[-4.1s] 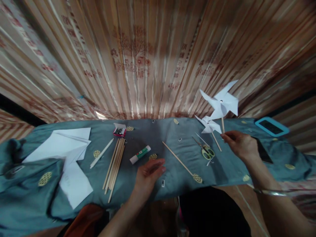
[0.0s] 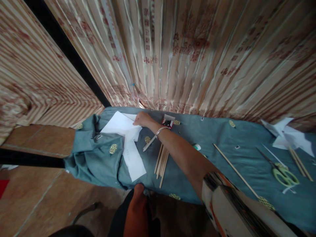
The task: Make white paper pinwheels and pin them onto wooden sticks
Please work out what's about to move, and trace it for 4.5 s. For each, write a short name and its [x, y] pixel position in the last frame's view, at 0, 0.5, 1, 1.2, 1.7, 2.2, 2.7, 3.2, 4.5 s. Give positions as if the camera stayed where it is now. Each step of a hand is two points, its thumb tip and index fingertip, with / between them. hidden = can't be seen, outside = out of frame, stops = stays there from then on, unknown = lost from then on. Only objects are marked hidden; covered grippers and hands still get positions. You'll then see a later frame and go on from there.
square sheet of white paper: [120, 124] [124, 123] [152, 110] [216, 127] [231, 153] [234, 157] [231, 165] [233, 171] [249, 170]
single wooden stick: [236, 171] [236, 171] [236, 171] [236, 171] [236, 171] [236, 171] [239, 168] [242, 162] [259, 162]
right hand: [134, 125]/[136, 124] [140, 116]/[139, 117] [168, 108]/[167, 113] [219, 132]/[219, 141] [247, 166]/[234, 168] [234, 168]/[229, 170] [241, 170]/[234, 168] [251, 168]/[243, 161] [241, 174]/[235, 173]

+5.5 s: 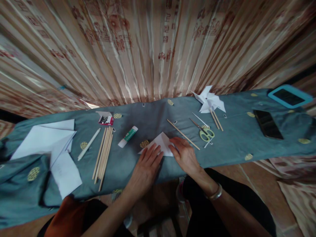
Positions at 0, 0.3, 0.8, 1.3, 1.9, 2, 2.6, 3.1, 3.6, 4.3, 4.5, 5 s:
left hand: [157, 163]/[163, 153] [162, 168]/[165, 156] [162, 169]/[165, 154] [163, 168]/[165, 154] [163, 169]/[165, 153] [163, 168]/[165, 153] [163, 169]/[165, 153] [163, 168]/[164, 153] [162, 167]/[164, 153] [148, 176]/[147, 157] stops
right hand: [171, 145]/[168, 141] [171, 145]/[169, 142] [171, 145]/[168, 142] [171, 145]/[168, 142] [171, 145]/[169, 142] [171, 145]/[168, 142] [167, 150]/[168, 142] [166, 152]/[167, 142] [172, 153]/[171, 143] [183, 154]/[177, 145] [187, 155]/[177, 145] [189, 150]/[179, 143]

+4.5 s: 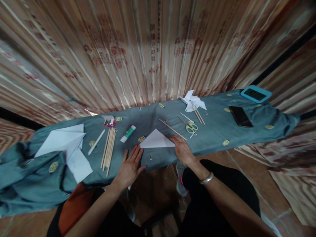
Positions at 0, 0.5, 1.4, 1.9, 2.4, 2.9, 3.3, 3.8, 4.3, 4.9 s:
square sheet of white paper: [156, 140] [156, 139] [152, 138] [151, 146] [151, 148] [152, 150] stops
left hand: [145, 165]/[143, 149] [145, 164]/[143, 150] [150, 157]/[156, 147] [144, 157]/[149, 156] [141, 160]/[144, 158] [141, 158]/[140, 151] stops
right hand: [176, 145]/[168, 139] [177, 141]/[170, 136] [158, 152]/[154, 151] [165, 149]/[155, 145] [162, 151]/[160, 153] [160, 147]/[162, 149] stops

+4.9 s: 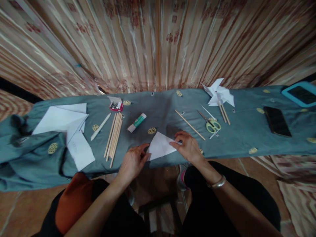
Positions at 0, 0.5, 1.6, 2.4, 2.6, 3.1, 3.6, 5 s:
left hand: [149, 154]/[149, 146] [149, 154]/[149, 146] [162, 157]/[165, 150] [161, 159]/[164, 150] [161, 163]/[167, 153] [129, 177]/[142, 165] [143, 184]/[148, 181] [151, 136]/[154, 132]
right hand: [171, 142]/[174, 145] [172, 144]/[162, 137] [166, 150]/[165, 136] [176, 156]/[168, 152] [175, 156]/[168, 154] [176, 156]/[169, 155] [171, 147]/[168, 135] [177, 128]/[176, 126]

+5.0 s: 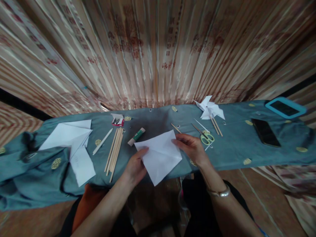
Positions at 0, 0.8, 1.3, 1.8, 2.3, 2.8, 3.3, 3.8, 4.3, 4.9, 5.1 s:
square sheet of white paper: [159, 155] [146, 130] [142, 125] [144, 123] [132, 115] [134, 115] [141, 119] stops
green-handled scissors: [204, 136] [203, 135] [202, 136] [162, 142] [166, 143] [167, 148] [165, 149] stops
left hand: [150, 149]/[152, 146] [137, 134]/[134, 127] [134, 129]/[131, 123] [136, 128]/[135, 122] [124, 125]/[123, 118] [127, 125]/[126, 119] [133, 127]/[131, 120] [134, 128]/[133, 122] stops
right hand: [173, 142]/[172, 140] [209, 132]/[207, 131] [204, 139]/[206, 137] [167, 147]/[164, 141] [169, 146]/[162, 143] [170, 151]/[160, 148] [166, 156]/[160, 149] [166, 157]/[160, 150] stops

